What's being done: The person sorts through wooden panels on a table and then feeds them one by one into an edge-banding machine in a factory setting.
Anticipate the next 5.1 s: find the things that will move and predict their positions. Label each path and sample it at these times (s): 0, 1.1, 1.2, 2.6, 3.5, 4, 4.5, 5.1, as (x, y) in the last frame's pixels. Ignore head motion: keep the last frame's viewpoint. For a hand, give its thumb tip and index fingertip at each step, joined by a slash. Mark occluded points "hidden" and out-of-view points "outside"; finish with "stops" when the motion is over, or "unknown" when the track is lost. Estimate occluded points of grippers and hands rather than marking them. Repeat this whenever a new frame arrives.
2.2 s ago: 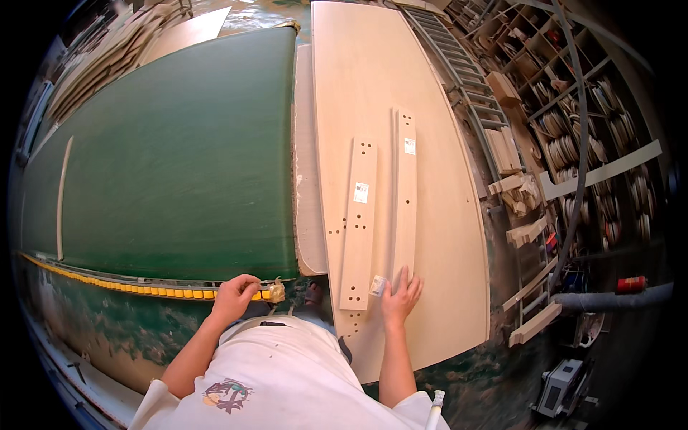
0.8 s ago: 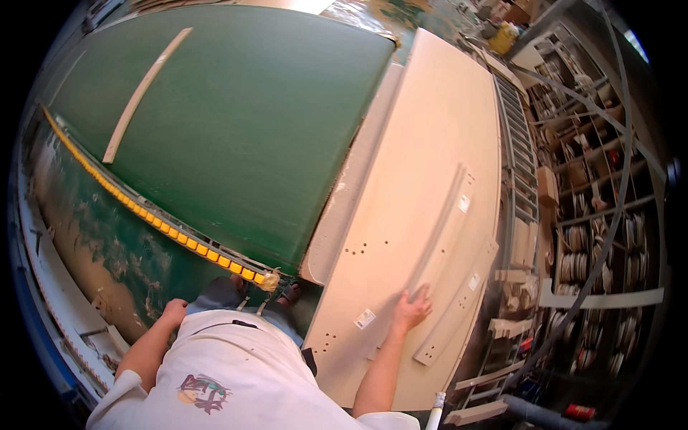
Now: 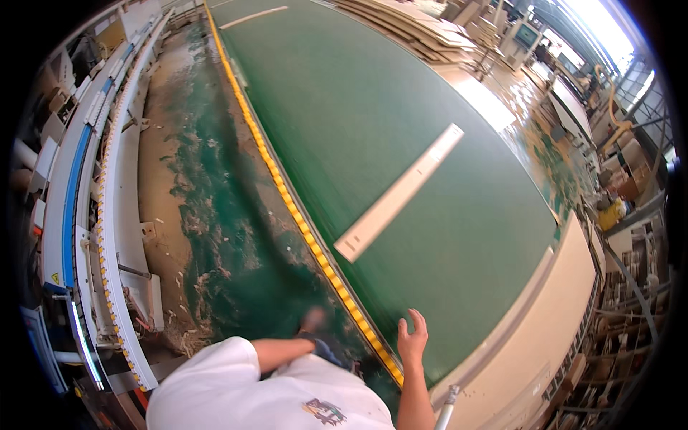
long drilled wooden strip: (401, 193) (516, 359) (523, 379) (505, 422) (508, 419) hidden hidden hidden
lit cigarette: (447, 407) (447, 407) (447, 407) (395, 388) hidden hidden hidden hidden
left hand: (322, 356)/(323, 352) (298, 350)/(295, 346) (296, 353)/(293, 347) (386, 423)/(408, 393) (250, 324)/(251, 318) (260, 334)/(258, 329) (266, 331)/(259, 332) (270, 340)/(266, 338)
right hand: (403, 321)/(412, 310) (447, 396)/(463, 395) (447, 411)/(461, 411) outside outside outside (455, 389)/(473, 385) (376, 351)/(392, 336)

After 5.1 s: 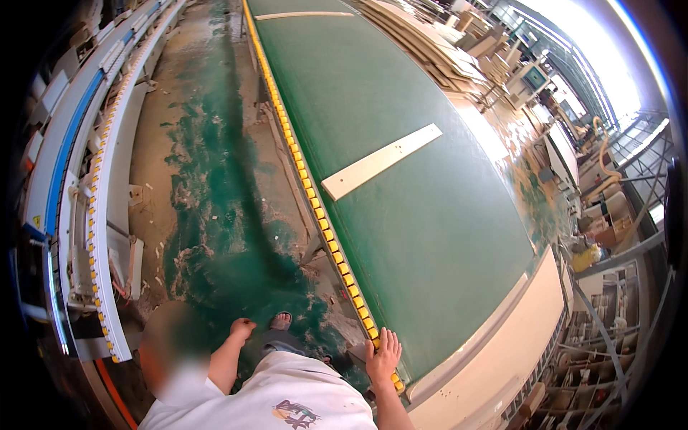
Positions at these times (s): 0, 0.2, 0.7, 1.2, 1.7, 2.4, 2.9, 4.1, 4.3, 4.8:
long drilled wooden strip: (383, 160) (383, 160) (383, 160) (481, 275) (523, 407) (503, 425) (489, 417) hidden hidden hidden
long drilled wooden strip: (304, 14) (304, 14) (304, 14) (304, 14) (304, 14) (304, 14) (304, 14) (304, 14) (304, 14) (428, 202)
left hand: (256, 323)/(251, 321) (248, 321)/(244, 316) (232, 303)/(228, 299) (232, 321)/(230, 316) (261, 293)/(263, 291) (271, 300)/(273, 297) (277, 303)/(275, 300) (233, 320)/(231, 320) (225, 325)/(224, 326) (230, 315)/(230, 316)
right hand: (370, 342)/(386, 329) (371, 339)/(387, 328) (377, 274)/(400, 271) (402, 309)/(428, 307) (430, 417)/(445, 418) outside outside (385, 258)/(392, 252) (374, 226)/(386, 219) (372, 226)/(403, 227)

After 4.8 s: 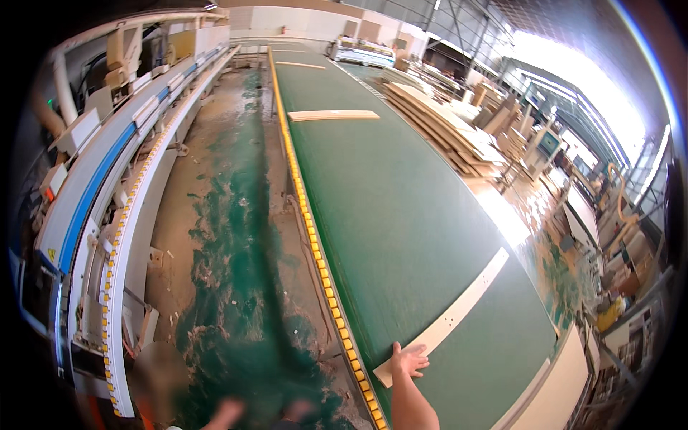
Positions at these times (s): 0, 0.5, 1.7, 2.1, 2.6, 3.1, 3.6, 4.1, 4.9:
long drilled wooden strip: (451, 318) (488, 405) outside hidden hidden hidden hidden hidden hidden
wide grooved wooden panel: (333, 115) (333, 115) (333, 115) (333, 115) (333, 115) (398, 251) (451, 259) (406, 229) (92, 399)
lit cigarette: hidden hidden hidden hidden hidden (319, 348) (373, 202) (175, 315) (175, 315)
left hand: (242, 404)/(242, 404) (246, 392)/(246, 390) (273, 419)/(269, 408) (269, 407)/(264, 396) (226, 359)/(222, 351) (255, 284)/(267, 250) (291, 167)/(296, 125) (262, 201)/(262, 187) outside/(108, 427)
right hand: (395, 346)/(426, 346) outside unknown

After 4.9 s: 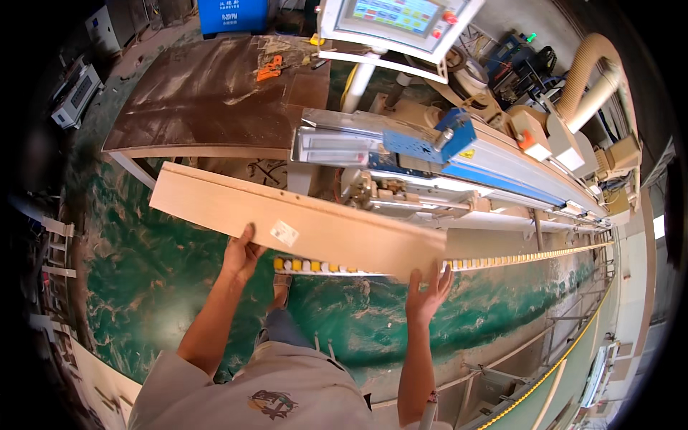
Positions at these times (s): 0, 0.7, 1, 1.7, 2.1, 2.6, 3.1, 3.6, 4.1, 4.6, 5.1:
wide grooved wooden panel: (298, 224) (304, 139) (327, 133) (375, 145) (398, 145) (420, 159) hidden hidden hidden hidden hidden
wide grooved wooden panel: (552, 391) (552, 391) (552, 391) (552, 391) (552, 391) (552, 391) (552, 391) (552, 391) outside outside (424, 377)
left hand: (252, 225)/(257, 220) (264, 155)/(268, 167) (207, 153)/(212, 169) (253, 153)/(258, 167) (295, 159)/(299, 173) (341, 164)/(344, 176) (372, 320)/(366, 329) outside outside outside (404, 406)/(411, 396)
right hand: (415, 275)/(440, 263) (371, 171)/(396, 181) (381, 173)/(403, 185) (418, 200)/(420, 199) (412, 264)/(412, 258) (382, 376)/(383, 373) outside outside outside outside (454, 423)/(463, 420)

